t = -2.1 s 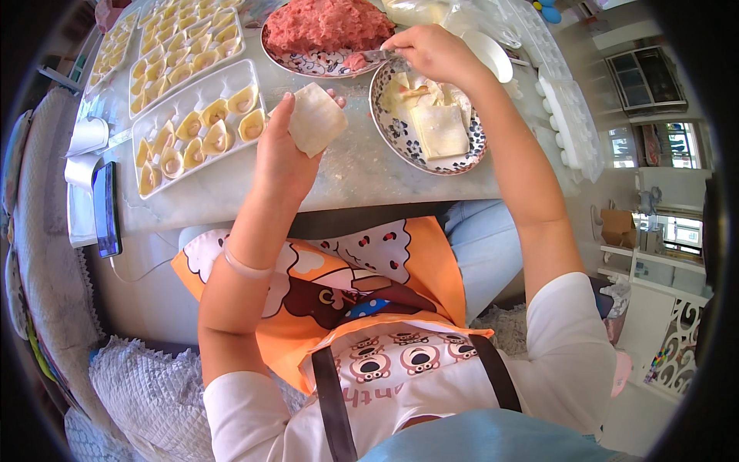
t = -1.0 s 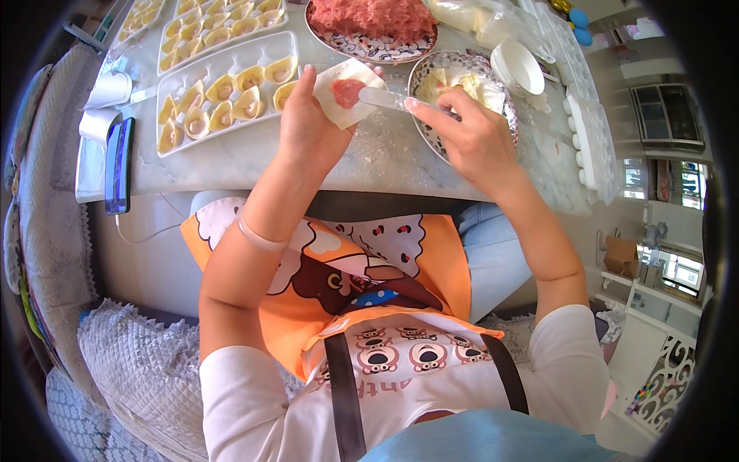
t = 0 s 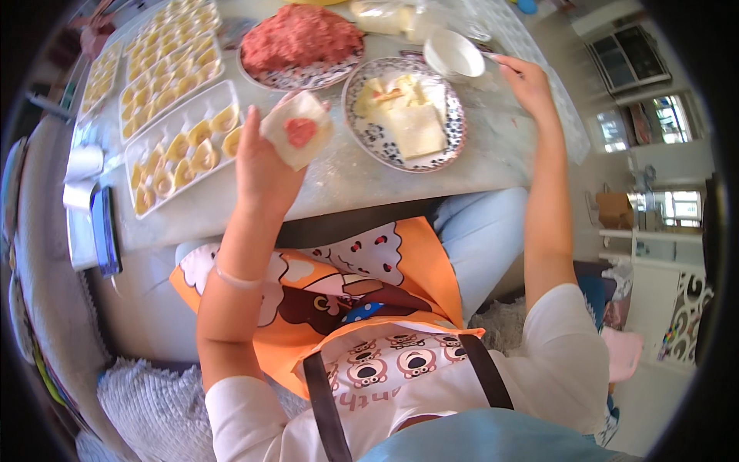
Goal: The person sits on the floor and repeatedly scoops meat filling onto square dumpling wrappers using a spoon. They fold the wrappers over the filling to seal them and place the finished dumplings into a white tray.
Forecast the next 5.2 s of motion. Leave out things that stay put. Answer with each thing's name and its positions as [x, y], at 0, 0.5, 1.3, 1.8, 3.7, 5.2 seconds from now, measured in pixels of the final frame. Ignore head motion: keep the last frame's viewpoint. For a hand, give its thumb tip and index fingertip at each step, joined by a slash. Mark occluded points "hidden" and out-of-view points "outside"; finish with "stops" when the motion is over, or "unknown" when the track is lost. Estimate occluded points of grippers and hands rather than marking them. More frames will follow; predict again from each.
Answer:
square dumpling wrapper: [298, 131] [319, 140] [311, 137] [319, 138] [339, 139] [352, 121]
flat metal filling spoon: [494, 58] [345, 112] [465, 53] [437, 74] [367, 94] [392, 93]
left hand: [252, 107]/[301, 92] [257, 109]/[326, 100] [254, 110]/[319, 104] [257, 109]/[326, 104] [331, 138]/[353, 123] [341, 139]/[341, 148]
right hand: [501, 68]/[491, 57] [385, 121]/[359, 113] [479, 67]/[472, 55] [456, 88]/[439, 70] [357, 131]/[367, 123] [354, 123]/[353, 129]

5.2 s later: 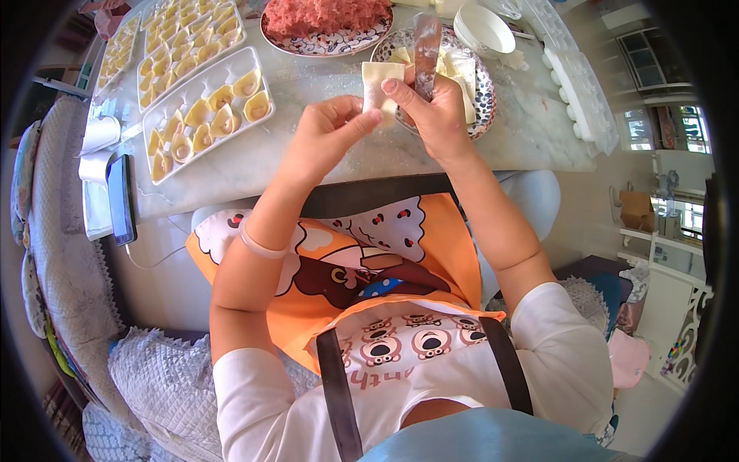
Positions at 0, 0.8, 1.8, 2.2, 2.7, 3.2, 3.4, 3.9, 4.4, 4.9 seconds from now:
square dumpling wrapper: [382, 87] [364, 74] [353, 112] [353, 105] [348, 99] [347, 88] [348, 89] [357, 98] [356, 99] [354, 93]
flat metal filling spoon: [425, 60] [448, 52] [496, 36] [500, 42] [391, 58] [397, 73] [372, 81] [368, 82] [375, 76] [342, 81]
left hand: [370, 104]/[370, 114] [299, 80]/[329, 84] [344, 95]/[360, 87] [346, 95]/[356, 82] [334, 90]/[351, 75] [331, 86]/[338, 70] [340, 94]/[345, 79] [350, 105]/[360, 89] [348, 101]/[331, 68] [344, 98]/[324, 67]
right hand: [385, 87]/[383, 94] [389, 63]/[381, 68] [511, 45]/[505, 40] [509, 57]/[500, 43] [401, 89]/[403, 72] [359, 93]/[369, 90] [363, 93]/[365, 83] [363, 95]/[367, 81] [361, 97]/[371, 90] [348, 95]/[355, 85]

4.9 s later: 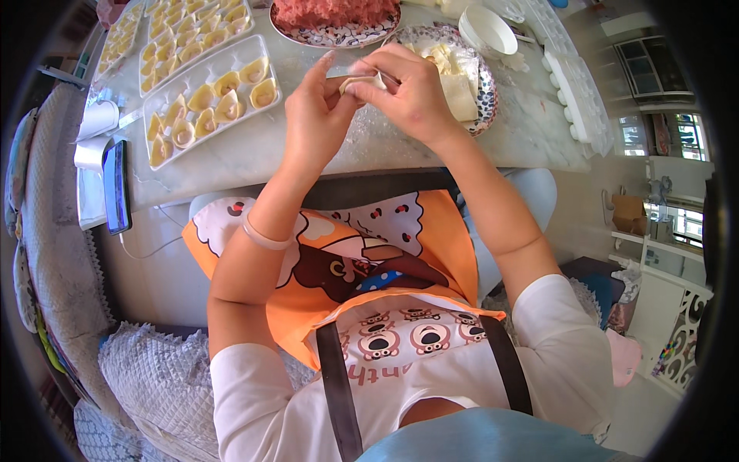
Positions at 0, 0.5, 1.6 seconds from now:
flat metal filling spoon: [353, 72] [374, 72] [459, 79]
left hand: [352, 89]/[333, 58] [352, 80]/[351, 68] [141, 95]/[130, 95]
right hand: [359, 85]/[365, 76] [363, 78]/[368, 72] [454, 98]/[456, 90]

